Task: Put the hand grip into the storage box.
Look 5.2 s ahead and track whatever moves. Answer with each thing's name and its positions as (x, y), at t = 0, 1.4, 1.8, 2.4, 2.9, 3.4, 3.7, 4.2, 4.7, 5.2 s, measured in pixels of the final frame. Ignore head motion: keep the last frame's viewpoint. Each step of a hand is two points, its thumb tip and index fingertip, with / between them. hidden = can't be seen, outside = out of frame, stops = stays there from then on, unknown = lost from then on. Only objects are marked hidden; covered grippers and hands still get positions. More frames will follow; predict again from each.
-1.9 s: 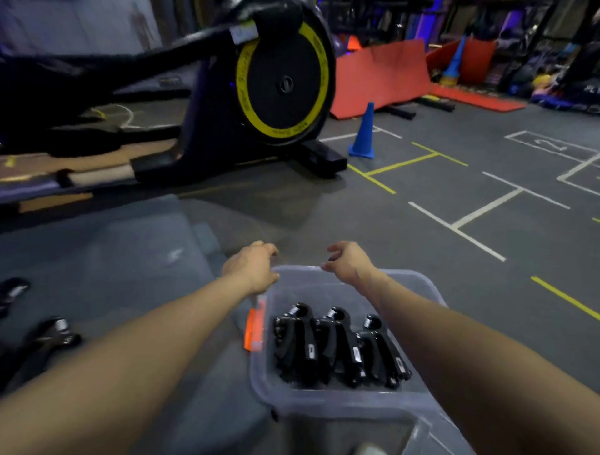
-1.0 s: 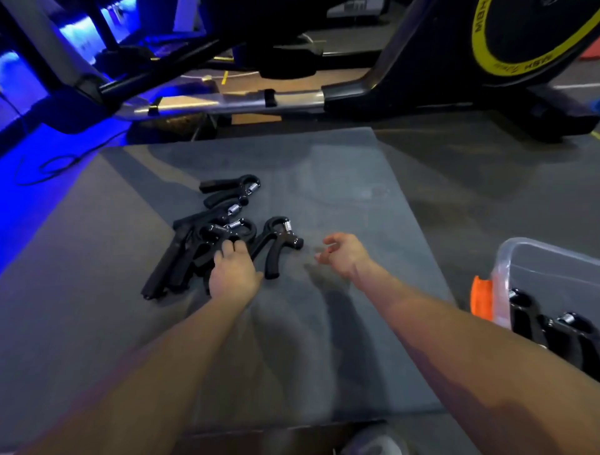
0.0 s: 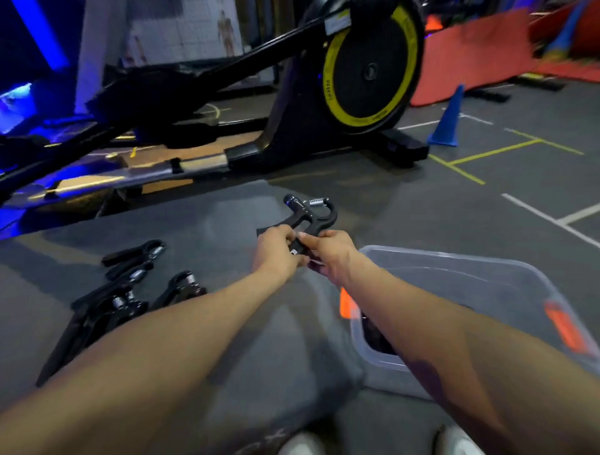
black hand grip: (306, 221) (483, 333) (478, 341) stops
black hand grip: (180, 289) (180, 289) (180, 289) (180, 289) (180, 289) (177, 294) (201, 266) (324, 224) (431, 240) (485, 289)
left hand: (306, 259)/(299, 242) (445, 270)/(449, 248) (449, 274)/(447, 249) (305, 239)/(296, 224) (173, 308)/(166, 299) (187, 315)/(169, 312) (194, 283)/(190, 288) (314, 244)/(319, 241) (419, 261)/(425, 262) (449, 262)/(444, 243)
right hand: (295, 239)/(305, 241) (497, 335)/(494, 333) (482, 312)/(480, 302) (327, 236)/(332, 227) (206, 290)/(206, 281) (224, 302)/(230, 296) (239, 288)/(247, 281) (332, 242)/(341, 241) (442, 268)/(447, 272) (500, 313)/(509, 322)

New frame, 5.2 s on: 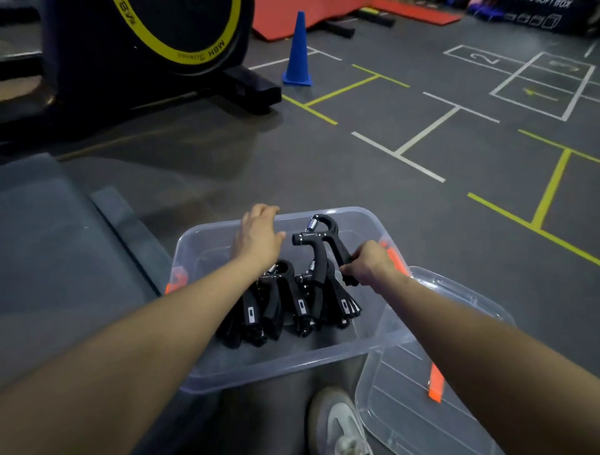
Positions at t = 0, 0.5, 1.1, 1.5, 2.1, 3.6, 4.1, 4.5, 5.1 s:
black hand grip: (324, 246) (333, 279) (328, 302) stops
black hand grip: outside outside outside outside outside outside (101, 241) (219, 276) (229, 298)
left hand: (281, 228)/(275, 206) (291, 235)/(290, 209) (292, 237)/(290, 210) (229, 231)/(223, 209) outside outside (128, 271)/(120, 249) (166, 290)/(169, 259) (177, 300)/(186, 273)
right hand: (338, 268)/(347, 274) (350, 292)/(355, 290) (341, 289)/(337, 273) (260, 241)/(270, 227) outside outside (114, 240)/(109, 235) (230, 263)/(235, 261) (241, 273)/(249, 267)

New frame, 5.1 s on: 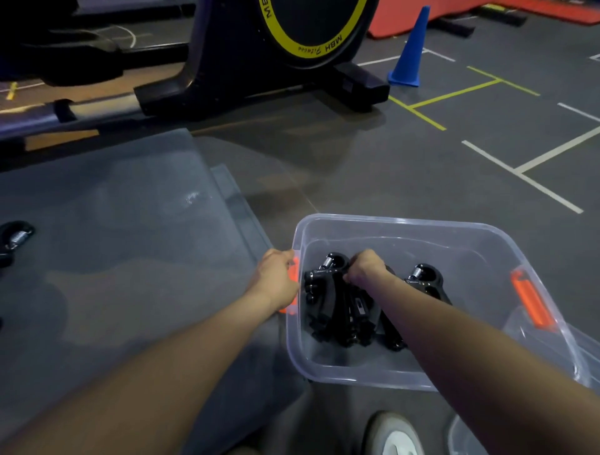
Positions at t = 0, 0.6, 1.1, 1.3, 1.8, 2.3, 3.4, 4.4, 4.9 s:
black hand grip: outside outside outside outside outside outside (276, 221) (391, 287) (387, 295)
left hand: (292, 283)/(300, 258) (294, 290)/(298, 268) (288, 270)/(279, 240) (221, 247)/(208, 224) outside outside (253, 247)/(265, 242) (327, 267)/(322, 221) (326, 267)/(314, 219)
right hand: (345, 270)/(350, 265) (348, 296)/(350, 285) (330, 257)/(337, 235) (273, 222)/(283, 199) (80, 279)/(98, 256) (31, 321)/(52, 299) (280, 243)/(293, 229) (395, 297)/(404, 290) (390, 298)/(401, 292)

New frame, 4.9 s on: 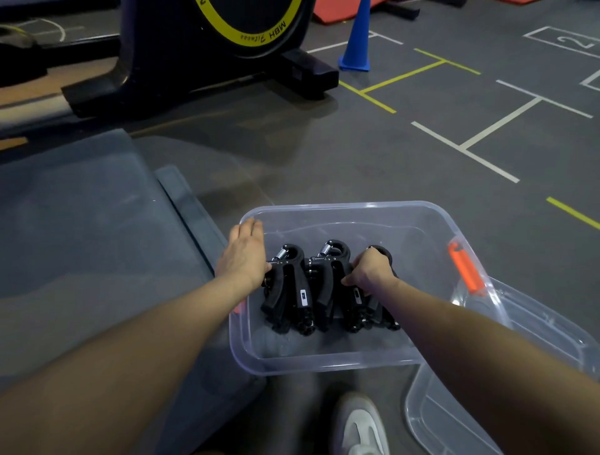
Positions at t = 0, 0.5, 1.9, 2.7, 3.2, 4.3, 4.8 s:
black hand grip: (334, 280) (339, 297) stops
black hand grip: outside outside outside outside outside (274, 240) (392, 270)
left hand: (271, 259)/(256, 212) (230, 237)/(221, 211) outside outside outside (266, 249)/(280, 247) (343, 289)/(333, 257)
right hand: (340, 282)/(351, 275) (283, 234)/(288, 218) outside outside/(3, 333) outside/(5, 317) (296, 251)/(306, 247) (394, 273)/(401, 271)

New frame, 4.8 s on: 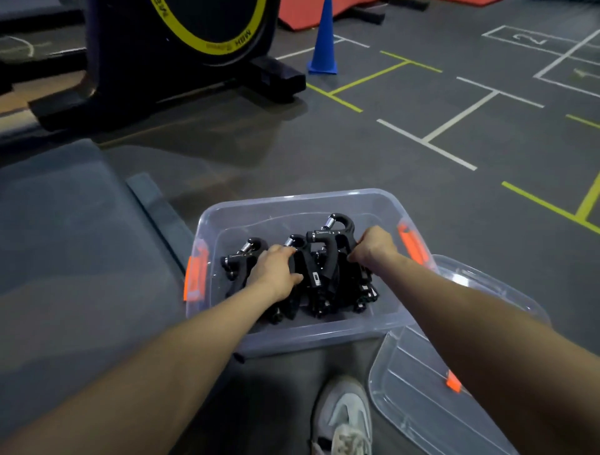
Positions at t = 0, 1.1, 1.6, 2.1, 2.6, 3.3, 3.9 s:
black hand grip: (336, 249) (309, 246) stops
black hand grip: outside outside outside outside outside (85, 216) (236, 228)
left hand: (301, 273)/(293, 245) (136, 254)/(131, 237) outside outside outside (68, 224)/(91, 224) (207, 245)/(199, 218)
right hand: (349, 255)/(355, 253) (176, 228)/(185, 209) outside outside outside (96, 227)/(101, 221) (257, 251)/(266, 239)

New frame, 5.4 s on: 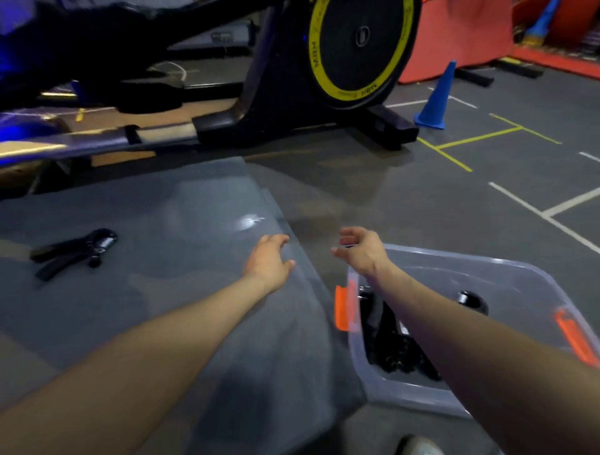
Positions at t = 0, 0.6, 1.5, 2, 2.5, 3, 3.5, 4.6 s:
black hand grip: (77, 252) (79, 251) (94, 244) (258, 226) (414, 249) (438, 315) (427, 320) (512, 389)
left hand: (292, 261)/(286, 238) (99, 264)/(89, 254) (79, 236)/(73, 239) (218, 207)/(234, 225) (383, 228)/(379, 252) (380, 300)/(368, 262) (373, 296)/(366, 257) (595, 362)/(573, 319)
right hand: (332, 252)/(341, 235) (140, 271)/(150, 253) (164, 259)/(175, 247) (251, 248)/(264, 231) (418, 275)/(432, 264) (453, 321)/(455, 316) (438, 322)/(447, 318) outside

